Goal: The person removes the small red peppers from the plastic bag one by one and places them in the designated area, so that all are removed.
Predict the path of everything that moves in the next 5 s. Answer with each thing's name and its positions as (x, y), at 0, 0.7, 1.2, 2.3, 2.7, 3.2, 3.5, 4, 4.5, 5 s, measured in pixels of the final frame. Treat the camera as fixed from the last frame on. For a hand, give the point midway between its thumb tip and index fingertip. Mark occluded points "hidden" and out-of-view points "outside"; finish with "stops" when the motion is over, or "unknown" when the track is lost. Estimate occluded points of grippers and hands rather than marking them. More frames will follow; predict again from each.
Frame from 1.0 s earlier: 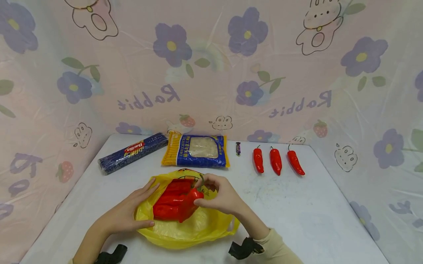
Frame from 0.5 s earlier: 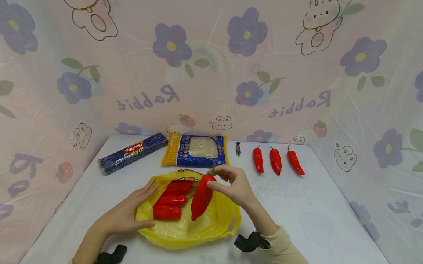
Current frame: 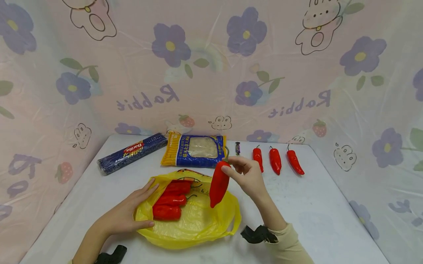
small red pepper: (219, 183) (242, 170) (264, 171) (313, 181) (316, 183) (319, 186) (315, 187) (310, 171) (309, 162) (309, 163)
right hand: (225, 165) (250, 152) (274, 153) (322, 168) (323, 172) (325, 179) (324, 187) (321, 171) (320, 163) (320, 154)

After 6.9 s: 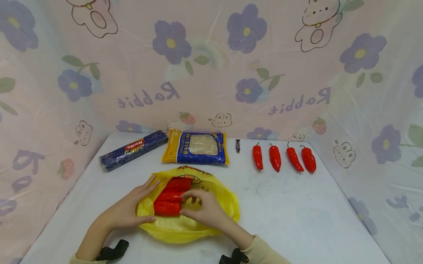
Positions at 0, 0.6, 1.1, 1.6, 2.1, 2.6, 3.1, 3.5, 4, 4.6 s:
small red pepper: (167, 208) (168, 210) (168, 211) (171, 206) (189, 190) (217, 170) (248, 160) (262, 170) (265, 189) (265, 190)
right hand: (181, 208) (177, 214) (177, 214) (180, 208) (194, 187) (225, 164) (260, 150) (272, 155) (269, 174) (269, 176)

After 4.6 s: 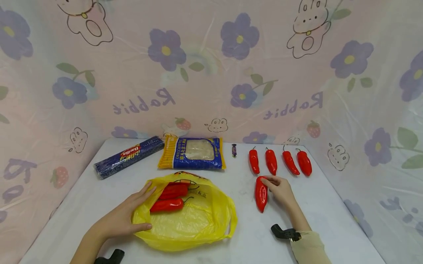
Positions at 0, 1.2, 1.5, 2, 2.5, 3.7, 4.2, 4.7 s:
right hand: (265, 180) (265, 179) (266, 171) (241, 164) (193, 187) (180, 208) stops

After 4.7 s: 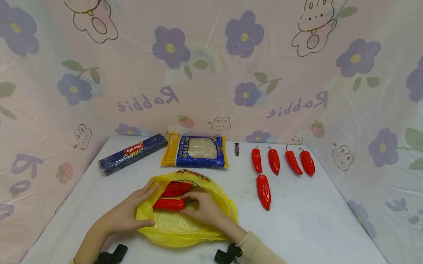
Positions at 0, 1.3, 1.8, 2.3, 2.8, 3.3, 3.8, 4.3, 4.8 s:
small red pepper: (170, 205) (182, 196) (196, 195) (206, 187) (227, 177) (264, 179) (284, 184) (282, 194) (284, 194)
right hand: (181, 207) (192, 192) (201, 181) (214, 173) (239, 162) (275, 162) (292, 167) (285, 179) (286, 180)

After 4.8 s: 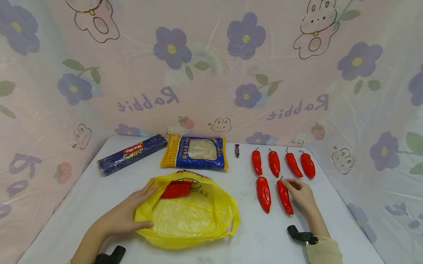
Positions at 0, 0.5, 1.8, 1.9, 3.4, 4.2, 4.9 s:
right hand: (286, 182) (286, 184) (227, 166) (218, 168) (188, 197) stops

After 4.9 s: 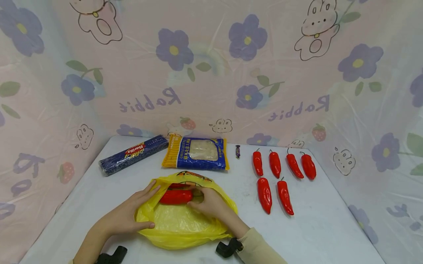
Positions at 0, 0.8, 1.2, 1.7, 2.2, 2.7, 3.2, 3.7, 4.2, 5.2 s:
small red pepper: (176, 197) (177, 198) (187, 191) (196, 181) (209, 171) (230, 160) (249, 155) (277, 172) (300, 185) (305, 198)
right hand: (188, 199) (188, 197) (195, 188) (208, 178) (223, 169) (247, 156) (268, 150) (289, 159) (310, 169) (310, 185)

